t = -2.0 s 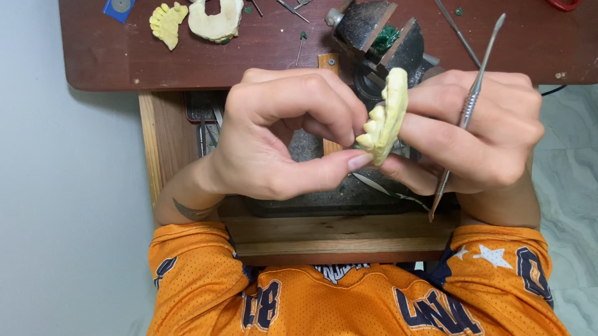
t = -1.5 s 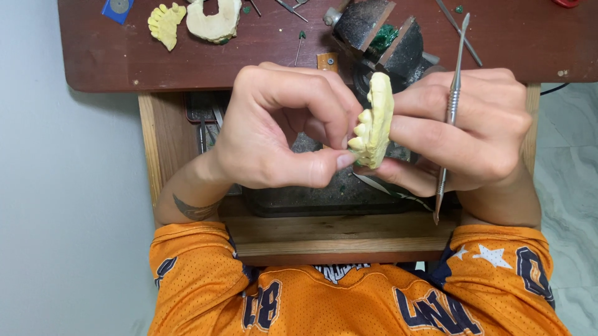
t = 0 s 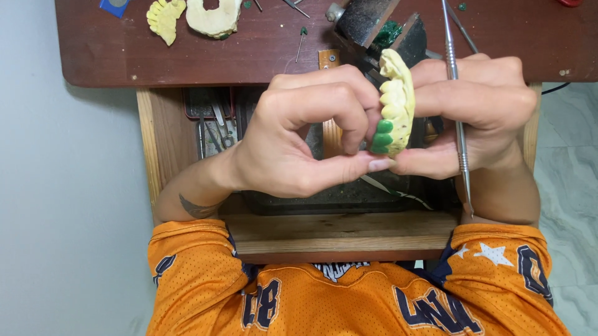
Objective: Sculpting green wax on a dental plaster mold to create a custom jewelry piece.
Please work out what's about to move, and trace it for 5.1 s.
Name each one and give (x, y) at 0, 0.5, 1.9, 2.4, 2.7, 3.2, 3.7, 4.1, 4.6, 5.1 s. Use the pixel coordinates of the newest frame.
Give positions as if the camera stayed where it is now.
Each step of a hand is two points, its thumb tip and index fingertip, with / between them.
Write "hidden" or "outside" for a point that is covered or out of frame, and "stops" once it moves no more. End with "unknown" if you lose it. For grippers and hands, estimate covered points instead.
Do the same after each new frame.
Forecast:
yellow dental plaster mold: (398, 105) (398, 105) (395, 102) (396, 100) (396, 98) (426, 102) (417, 93) (437, 78) (445, 82) (440, 78)
green wax teeth piece: (382, 137) (381, 139) (377, 134) (379, 132) (379, 131) (420, 105) (407, 101) (411, 97) (403, 103) (400, 95)
metal wax carving tool: (456, 101) (457, 101) (457, 102) (457, 99) (456, 97) (484, 110) (471, 106) (485, 104) (498, 104) (491, 99)
left hand: (374, 163)/(347, 152) (378, 159)/(343, 152) (376, 157)/(334, 143) (375, 156)/(335, 140) (377, 153)/(339, 139) (386, 141)/(368, 139) (381, 143)/(364, 136) (368, 137)/(358, 126) (360, 125)/(347, 117) (359, 118)/(349, 115)
right hand: (378, 155)/(392, 112) (374, 151)/(392, 119) (375, 146)/(389, 113) (375, 145)/(391, 113) (374, 145)/(390, 112) (420, 168)/(405, 117) (391, 160)/(397, 108) (372, 122)/(402, 89) (384, 101)/(411, 76) (378, 97)/(407, 72)

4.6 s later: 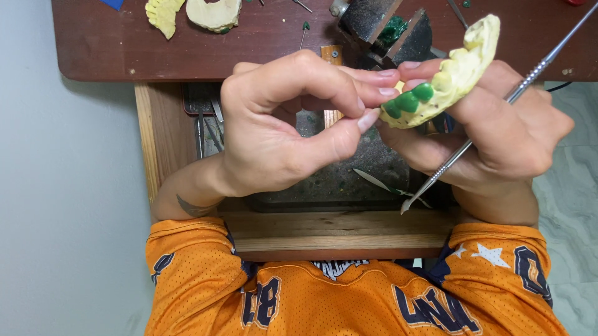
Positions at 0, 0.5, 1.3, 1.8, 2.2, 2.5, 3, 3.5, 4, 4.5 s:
yellow dental plaster mold: (452, 80) (447, 75) (449, 77) (432, 82) (430, 81) (421, 74) (411, 71) (410, 77) (408, 75) (448, 92)
green wax teeth piece: (407, 101) (405, 93) (422, 98) (413, 103) (413, 102) (395, 99) (383, 99) (380, 95) (378, 87) (362, 106)
metal wax carving tool: (505, 103) (498, 97) (495, 100) (482, 96) (480, 95) (481, 91) (475, 96) (480, 98) (476, 100) (513, 107)
left hand: (365, 123)/(353, 115) (364, 115)/(355, 112) (376, 135)/(371, 122) (371, 141)/(370, 132) (367, 141)/(369, 131) (382, 146)/(368, 78) (387, 121)/(372, 87) (376, 112)/(361, 92) (372, 105)/(362, 86) (351, 93)/(349, 50)
right hand: (388, 99)/(417, 74) (382, 95)/(413, 70) (392, 127)/(416, 85) (389, 149)/(408, 103) (392, 152)/(407, 104) (384, 129)/(405, 86) (379, 117)/(399, 85) (381, 103)/(402, 83) (382, 102)/(403, 84) (386, 114)/(421, 90)

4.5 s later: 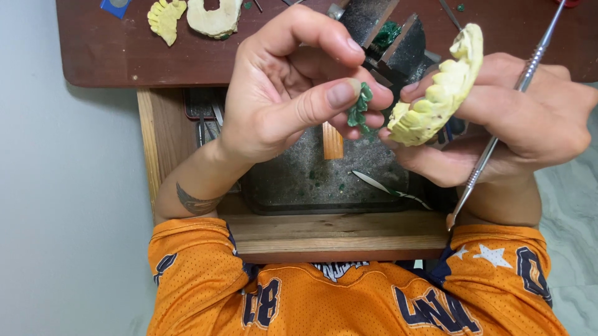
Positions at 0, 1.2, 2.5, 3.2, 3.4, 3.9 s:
yellow dental plaster mold: (445, 93) (439, 101) (413, 90) (421, 89) (425, 91) (430, 99)
green wax teeth piece: (360, 107) (374, 120) (375, 104) (386, 109) (392, 113) (398, 129)
metal wax carving tool: (509, 108) (508, 108) (483, 105) stops
left hand: (349, 95)/(347, 52) (359, 110)/(365, 69) (365, 108)/(347, 64) (377, 123)/(371, 108) (385, 132)/(379, 113) (395, 150)/(388, 130)
right hand: (385, 116)/(418, 92) (389, 123)/(420, 99) (382, 120)/(405, 94) (379, 113)/(404, 90) (375, 111)/(403, 89) (383, 120)/(401, 104)

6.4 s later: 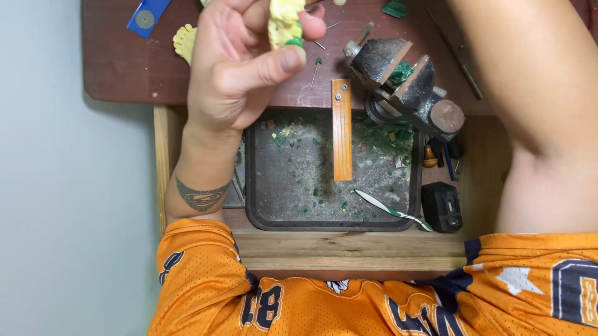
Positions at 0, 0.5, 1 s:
yellow dental plaster mold: (285, 19) (346, 69) (367, 78)
green wax teeth piece: (293, 43) (356, 105) (393, 104)
left hand: (302, 64)/outside (350, 138)/(343, 18) (394, 145)/(373, 44)

